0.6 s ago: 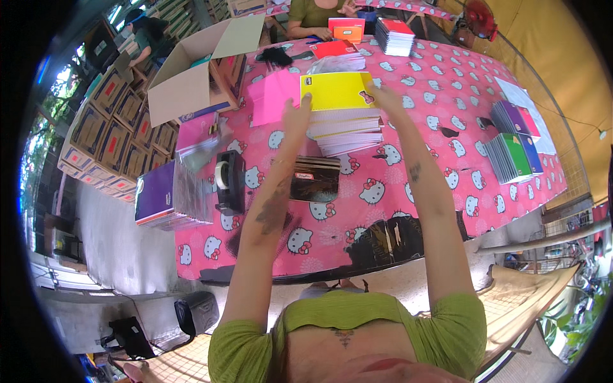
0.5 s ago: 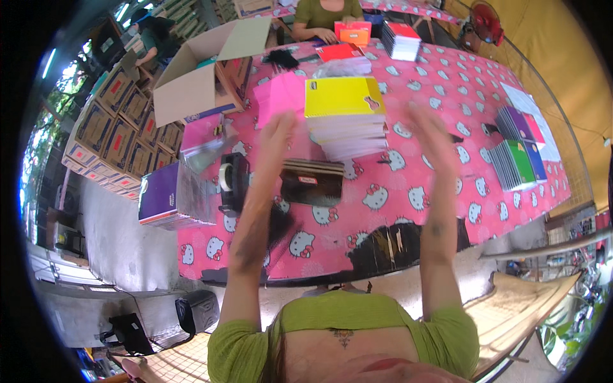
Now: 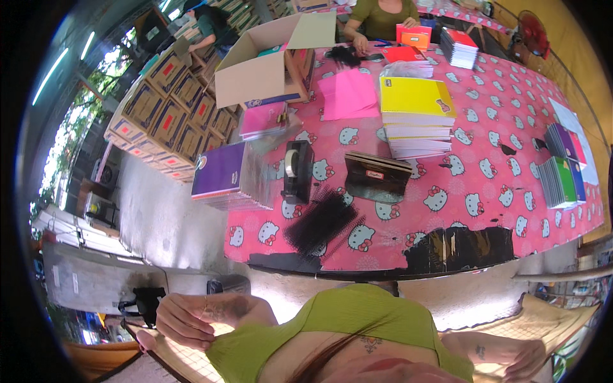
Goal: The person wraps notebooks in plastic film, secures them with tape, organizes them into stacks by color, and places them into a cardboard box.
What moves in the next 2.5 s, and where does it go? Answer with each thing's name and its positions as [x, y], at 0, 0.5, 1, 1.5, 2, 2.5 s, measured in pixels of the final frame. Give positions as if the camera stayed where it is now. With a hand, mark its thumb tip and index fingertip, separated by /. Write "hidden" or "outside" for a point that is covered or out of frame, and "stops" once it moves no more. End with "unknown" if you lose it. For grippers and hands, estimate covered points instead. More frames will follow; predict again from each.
left hand: [200, 343]/[207, 344] [368, 286]/[364, 286] [407, 280]/[401, 280] [479, 254]/[487, 233] [468, 252]/[474, 231] [465, 255]/[469, 236]
right hand: [542, 265]/[547, 257] [417, 305]/[418, 304] [451, 303]/[450, 301] [495, 249]/[491, 247] [476, 250]/[469, 252] [483, 256]/[475, 262]

